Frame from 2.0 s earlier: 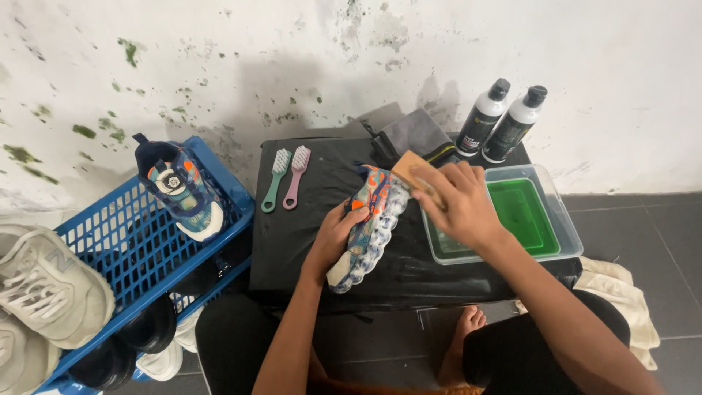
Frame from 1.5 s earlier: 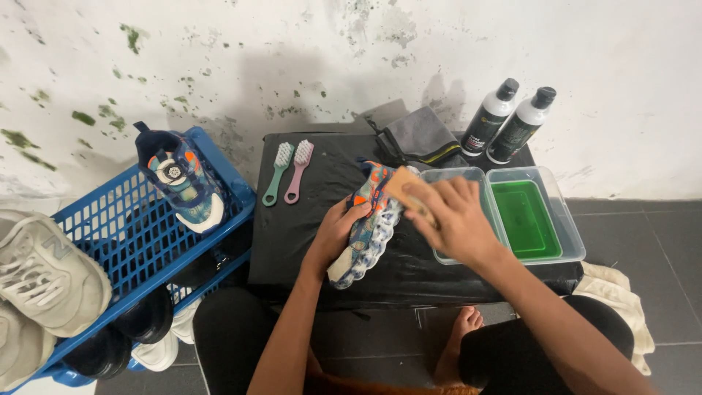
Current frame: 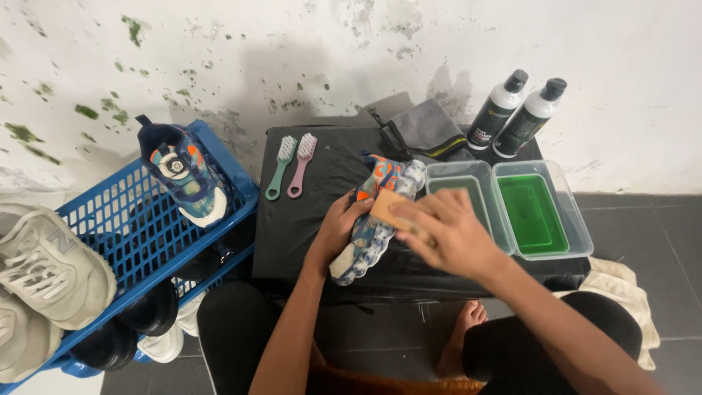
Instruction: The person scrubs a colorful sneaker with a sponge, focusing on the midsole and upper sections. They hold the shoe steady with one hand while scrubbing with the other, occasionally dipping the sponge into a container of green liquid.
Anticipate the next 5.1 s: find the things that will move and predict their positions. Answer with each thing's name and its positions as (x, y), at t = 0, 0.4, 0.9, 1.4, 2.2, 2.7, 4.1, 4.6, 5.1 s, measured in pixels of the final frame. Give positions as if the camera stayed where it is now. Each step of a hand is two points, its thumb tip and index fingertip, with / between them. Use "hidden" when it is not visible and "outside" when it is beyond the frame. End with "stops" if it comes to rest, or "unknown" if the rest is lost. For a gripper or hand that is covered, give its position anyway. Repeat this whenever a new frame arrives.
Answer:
wooden scrub brush: (399, 214) (410, 208) (423, 190) (404, 215) (447, 168) (450, 174) (451, 177) (438, 185) (425, 194)
left hand: (372, 200)/(380, 202) (376, 202)/(382, 203) (379, 208)/(384, 204) (377, 202)/(383, 208) (385, 218)/(384, 213) (384, 218)/(381, 217) (383, 215)/(374, 221) (384, 215)/(377, 222) (381, 210)/(378, 215)
right hand: (397, 234)/(396, 212) (405, 223)/(405, 205) (418, 202)/(426, 195) (399, 232)/(397, 212) (447, 175)/(446, 154) (446, 181)/(446, 162) (449, 189)/(448, 164) (439, 199)/(436, 175) (422, 209)/(417, 185)

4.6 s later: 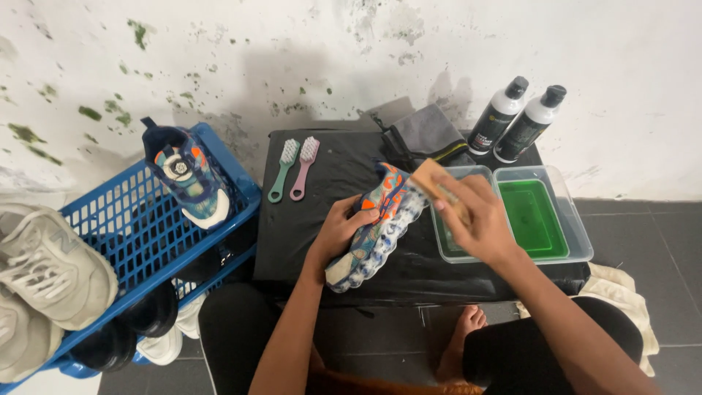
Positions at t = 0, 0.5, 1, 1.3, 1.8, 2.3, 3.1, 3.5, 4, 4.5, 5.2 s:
wooden scrub brush: (439, 188) (426, 196) (435, 184) (430, 196) (441, 188) (449, 178) (422, 202) (424, 201) (437, 184) (418, 206) (440, 179)
left hand: (385, 218)/(378, 224) (382, 213)/(379, 218) (377, 210)/(376, 221) (382, 215)/(377, 223) (384, 216)/(377, 222) (385, 215)/(378, 224) (384, 212)/(377, 223) (378, 206)/(377, 219) (356, 202)/(375, 212) (352, 195)/(376, 193) (374, 196)/(374, 186)
right hand: (439, 201)/(437, 177) (423, 212)/(418, 187) (432, 202)/(431, 176) (426, 212)/(424, 189) (438, 197)/(436, 177) (446, 186)/(446, 167) (419, 217)/(417, 194) (422, 218)/(416, 193) (429, 206)/(451, 164) (414, 229)/(422, 185) (439, 194)/(439, 161)

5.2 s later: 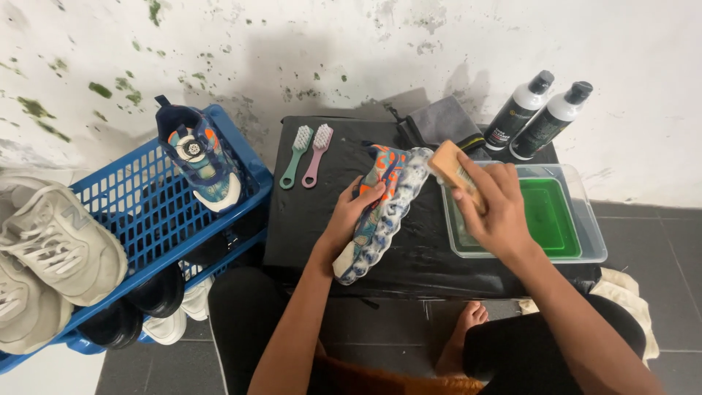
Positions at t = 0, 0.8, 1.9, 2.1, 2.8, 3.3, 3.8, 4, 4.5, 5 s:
colorful blue and orange sneaker: (383, 213) (383, 216) (376, 186) (396, 207) (409, 178) (417, 177) (447, 198) (444, 193) (441, 182) (412, 174)
wooden scrub brush: (457, 173) (436, 191) (453, 180) (456, 187) (468, 187) (465, 172) (475, 165) (479, 162) (491, 174) (461, 197)
left hand: (387, 188)/(386, 178) (393, 193)/(384, 191) (378, 175)/(339, 155) (389, 209)/(378, 188) (378, 202)/(386, 201) (400, 203)/(400, 213) (416, 225)/(409, 240) (409, 215)/(409, 223) (388, 226)/(409, 217) (410, 238)/(405, 217)
right hand: (455, 188)/(458, 155) (440, 213)/(438, 181) (471, 178)/(439, 176) (467, 180)/(440, 180) (477, 179)/(448, 168) (471, 182)/(439, 193) (475, 175)/(452, 188) (466, 172)/(443, 185) (444, 187)/(452, 179) (456, 171)/(443, 182)

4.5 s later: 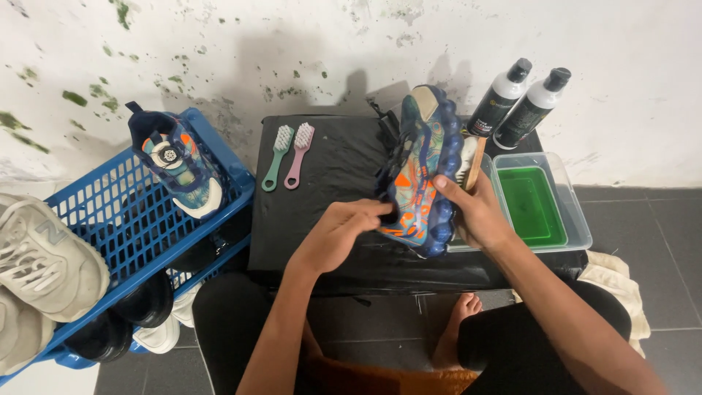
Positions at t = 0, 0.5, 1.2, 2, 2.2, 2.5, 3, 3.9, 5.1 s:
colorful blue and orange sneaker: (422, 172) (393, 166) (356, 168) (358, 172) (358, 172) (358, 173) (362, 176) (367, 181) (379, 198)
wooden scrub brush: (472, 162) (444, 187) (514, 174) (519, 189) (519, 188) (527, 174) (543, 167) (531, 169) (532, 166)
left hand: (371, 220)/(392, 210) (394, 231)/(388, 211) (362, 202)/(358, 202) (364, 202)/(358, 207) (365, 201)/(360, 204) (366, 201)/(359, 205) (370, 204)/(361, 208) (365, 204)/(357, 213) (375, 212)/(344, 229)
right hand: (424, 178)/(434, 169) (438, 161)/(426, 173) (540, 143)/(514, 144) (510, 190)/(531, 157) (508, 200)/(528, 164) (518, 191)/(539, 153) (529, 182)/(559, 150) (522, 182)/(537, 152) (522, 177)/(541, 147)

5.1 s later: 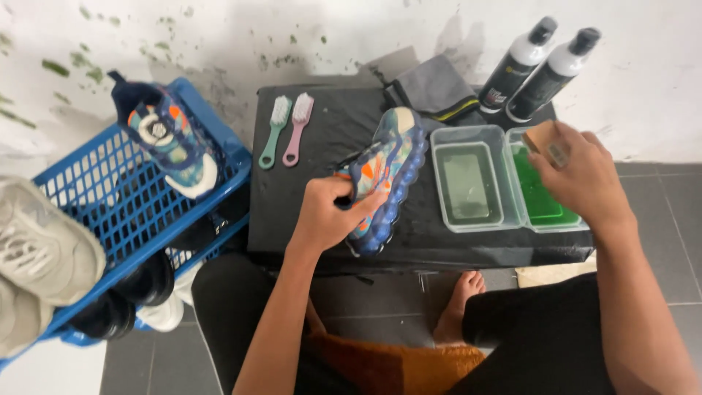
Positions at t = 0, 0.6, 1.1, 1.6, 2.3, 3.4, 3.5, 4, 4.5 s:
colorful blue and orange sneaker: (385, 181) (378, 196) (366, 188) (367, 187) (372, 188) (374, 203) stops
wooden scrub brush: (548, 146) (460, 156) (442, 142) (442, 158) (455, 146) (452, 168) (437, 192) (441, 191) (435, 201)
left hand: (380, 196)/(346, 215) (356, 210)/(331, 219) (359, 196)/(323, 215) (360, 200)/(325, 218) (362, 203)/(330, 221) (361, 214)/(321, 239) (363, 214)/(322, 240) (368, 214)/(329, 242) (369, 214)/(329, 247)
right hand: (538, 159)/(560, 125) (452, 169)/(458, 136) (431, 151)/(438, 124) (430, 172)/(435, 140) (446, 150)/(453, 124) (441, 179)/(448, 146) (428, 202)/(428, 172) (428, 200)/(428, 171) (425, 217)/(424, 183)

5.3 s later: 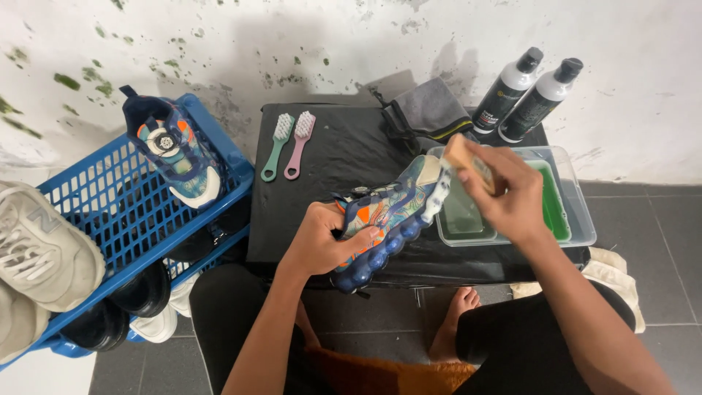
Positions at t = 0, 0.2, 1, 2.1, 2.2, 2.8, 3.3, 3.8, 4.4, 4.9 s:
colorful blue and orange sneaker: (388, 219) (383, 219) (394, 223) (385, 217) (388, 220) (384, 214) (380, 213) (384, 211) stops
wooden scrub brush: (471, 165) (449, 210) (471, 168) (457, 197) (474, 175) (457, 193) (436, 215) (459, 187) (456, 187) (428, 211)
right hand: (459, 170)/(466, 144) (434, 221)/(435, 191) (459, 176)/(464, 152) (445, 206)/(452, 176) (460, 180)/(468, 152) (447, 202)/(453, 173) (426, 224)/(432, 197) (449, 194)/(458, 168) (446, 192)/(456, 167) (423, 220)/(424, 195)

